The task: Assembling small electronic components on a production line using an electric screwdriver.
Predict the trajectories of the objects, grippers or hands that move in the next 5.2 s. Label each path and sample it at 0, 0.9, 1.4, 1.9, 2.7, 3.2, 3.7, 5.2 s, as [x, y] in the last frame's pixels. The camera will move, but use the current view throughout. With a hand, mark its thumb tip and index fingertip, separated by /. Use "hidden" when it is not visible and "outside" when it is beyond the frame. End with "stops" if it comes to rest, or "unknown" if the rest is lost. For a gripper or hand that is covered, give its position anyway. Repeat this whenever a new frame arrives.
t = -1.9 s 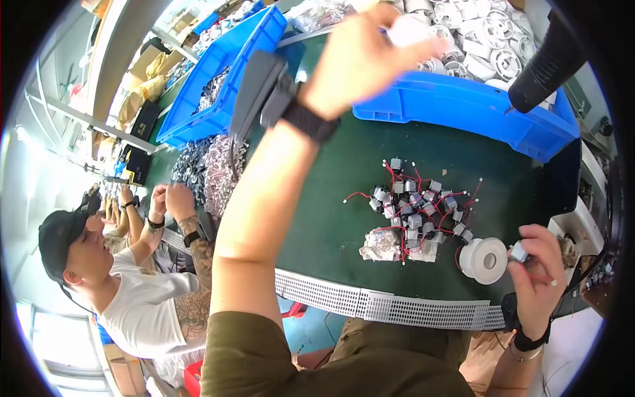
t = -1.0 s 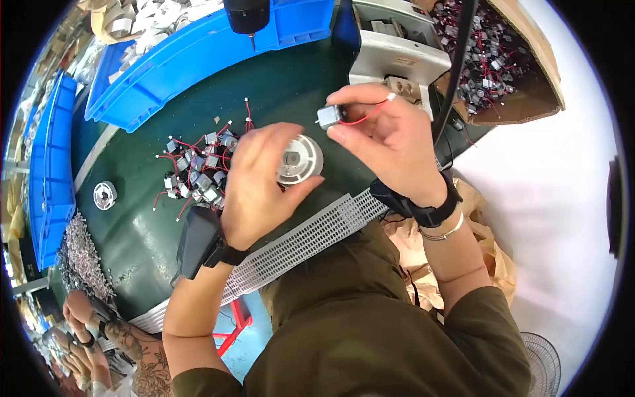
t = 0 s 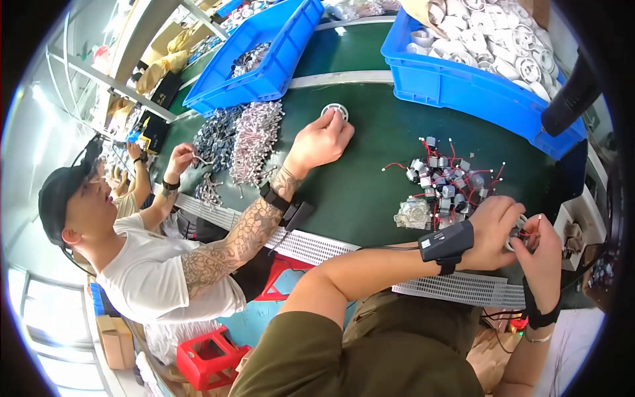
round white plastic housing: [516, 232] [517, 233] [519, 234] [518, 234] [518, 232] [523, 237] [508, 230] [500, 224]
small motor with red wire: [524, 235] [521, 233] [522, 231] [522, 233] [522, 233] [530, 241] [520, 228] [500, 225]
left hand: [509, 249]/[522, 209] [509, 253]/[520, 214] [512, 252]/[520, 216] [512, 253]/[521, 218] [507, 250]/[520, 220] [514, 257]/[525, 225] [502, 250]/[515, 215] [487, 236]/[504, 218]

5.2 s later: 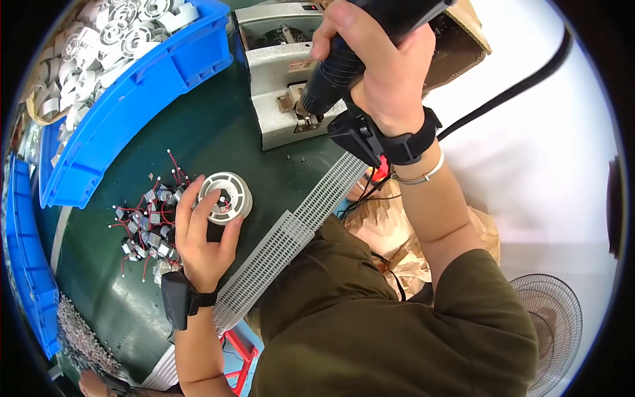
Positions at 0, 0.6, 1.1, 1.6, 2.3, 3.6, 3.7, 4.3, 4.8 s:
black electric screwdriver: [369, 35] [354, 39] [363, 44] [322, 74] [203, 116] [177, 16] [196, 2] [131, 5] [131, 5]
round white plastic housing: [222, 197] [221, 197] [223, 196] [224, 196] [222, 195] [74, 261] [73, 266] [71, 295] [71, 295]
small motor with red wire: [223, 198] [222, 198] [223, 196] [224, 195] [221, 197] hidden hidden [70, 295] [70, 295]
small motor with red wire: hidden hidden hidden hidden hidden hidden hidden [94, 187] [148, 178]
tiny silver screw: hidden hidden hidden [261, 160] [192, 203] hidden hidden hidden hidden
left hand: [228, 217]/[215, 193] [230, 218]/[214, 193] [231, 217]/[215, 192] [237, 213]/[223, 195] [242, 213]/[226, 195] [79, 248]/[64, 251] [77, 228]/[64, 228] [79, 186]/[90, 185] [66, 119]/[64, 125]
right hand: [330, 7]/outside [327, 18]/outside [329, 19]/outside [407, 7]/outside [139, 90]/[161, 29] [145, 8]/[162, 16] [163, 5]/[182, 8] [146, 203]/[114, 180] [160, 173]/[138, 154]

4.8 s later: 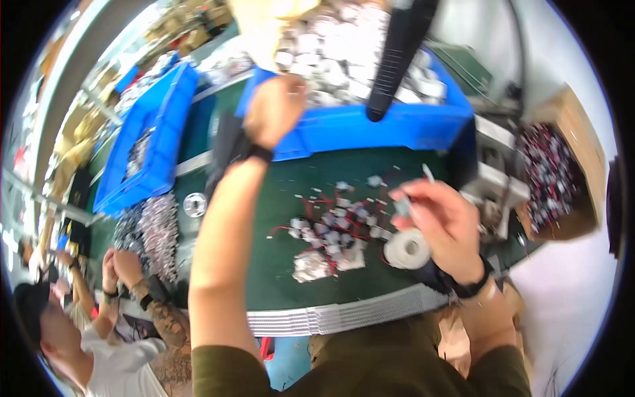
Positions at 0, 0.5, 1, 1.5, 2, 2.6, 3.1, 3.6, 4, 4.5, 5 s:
black electric screwdriver: [402, 50] [402, 50] [402, 50] [402, 50] [402, 50] [402, 50] [420, 84] [547, 211] [543, 211] [546, 216] [550, 223]
round white plastic housing: hidden hidden hidden [318, 93] [398, 225] [409, 246] stops
small motor with red wire: [403, 206] [443, 215] [435, 214] [442, 222] [448, 221] [415, 243] [408, 247] stops
left hand: [309, 85]/[300, 86] [339, 106]/[314, 95] [313, 106]/[305, 97] [315, 109]/[318, 87] [392, 251]/[390, 197] [409, 264]/[409, 225] [402, 263]/[403, 244] [398, 256]/[404, 240] [393, 258]/[401, 241] [397, 259]/[403, 242] [399, 261]/[405, 243]
right hand: [415, 211]/[405, 186] [445, 221]/[448, 204] [435, 223]/[436, 199] [440, 231]/[442, 209] [446, 231]/[449, 206] [418, 250]/[414, 236] [418, 58]/[448, 37] [550, 175]/[559, 162] [541, 187]/[550, 169] [547, 211]/[560, 183] [540, 205]/[548, 179]

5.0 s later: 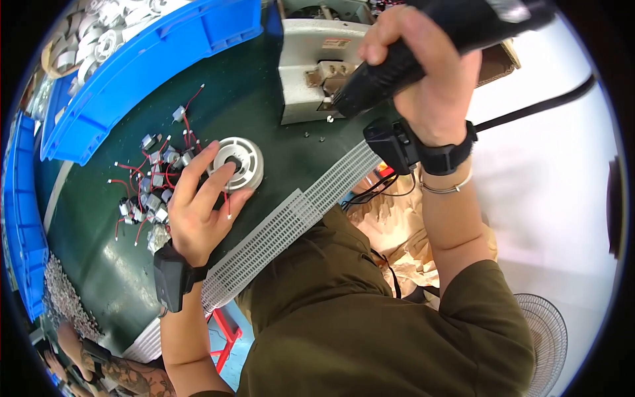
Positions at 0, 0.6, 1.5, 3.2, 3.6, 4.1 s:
black electric screwdriver: [432, 42] [268, 66] [255, 49] hidden hidden hidden
round white plastic housing: [235, 164] [242, 161] [249, 160] [78, 234] stops
small motor with red wire: [233, 164] [241, 161] [247, 158] [78, 234] stops
round white plastic housing: hidden hidden hidden [55, 70] [228, 159] [243, 160]
small motor with red wire: hidden hidden hidden [196, 117] [254, 117] [241, 138]
tiny silver screw: [330, 119] [213, 161] hidden hidden hidden hidden
left hand: [243, 189]/[229, 165] [252, 182]/[237, 167] [258, 183]/[242, 164] unknown
right hand: [392, 13]/outside [167, 42]/outside [172, 95]/[163, 37] [208, 113]/[191, 104] [265, 140]/[253, 102] [255, 150]/[239, 129]

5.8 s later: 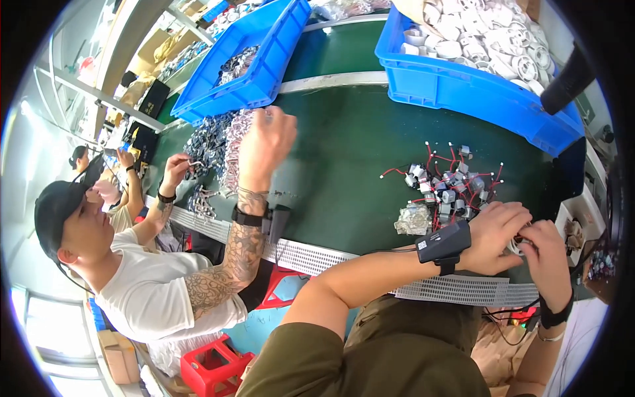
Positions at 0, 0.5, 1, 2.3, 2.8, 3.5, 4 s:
black electric screwdriver: [570, 79] [570, 79] hidden hidden hidden hidden [587, 238]
round white plastic housing: [517, 243] [523, 237] [522, 234] [539, 242] [538, 242] [538, 242] [531, 240]
left hand: [513, 257]/[528, 213] [512, 261]/[523, 240] [503, 255]/[511, 232] [487, 244]/[507, 227] unknown

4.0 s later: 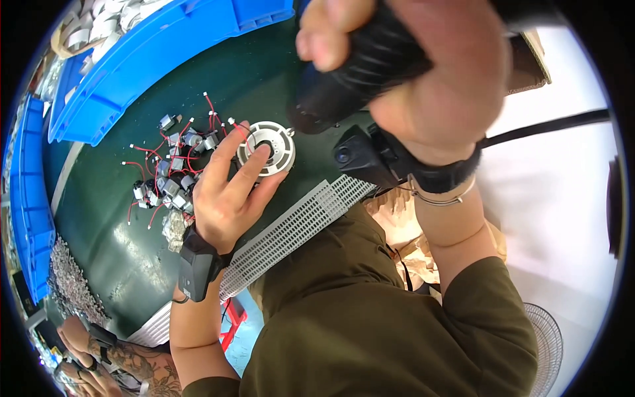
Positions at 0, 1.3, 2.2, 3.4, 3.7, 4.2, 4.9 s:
black electric screwdriver: [387, 55] [365, 47] outside [184, 11] stops
round white plastic housing: [266, 149] [266, 149] [53, 191] [51, 246] hidden hidden hidden
small motor with red wire: [265, 149] [252, 150] hidden [51, 246] hidden hidden hidden
round white plastic housing: hidden hidden hidden hidden [128, 106] [270, 150] [271, 145]
small motor with red wire: hidden hidden hidden [161, 138] [271, 76] [291, 120] [281, 118]
tiny silver screw: [291, 132] [246, 142] hidden hidden hidden hidden hidden
left hand: [274, 171]/[264, 146] [285, 176]/[270, 149] [95, 157]/[82, 157] [71, 91]/[64, 73] [131, 134]/[117, 72] [283, 173]/[262, 115] [288, 175]/[254, 112]
right hand: outside [240, 42]/outside outside [159, 153]/[141, 132] [259, 104]/[254, 60] [296, 131]/[281, 100] [292, 134]/[285, 105]

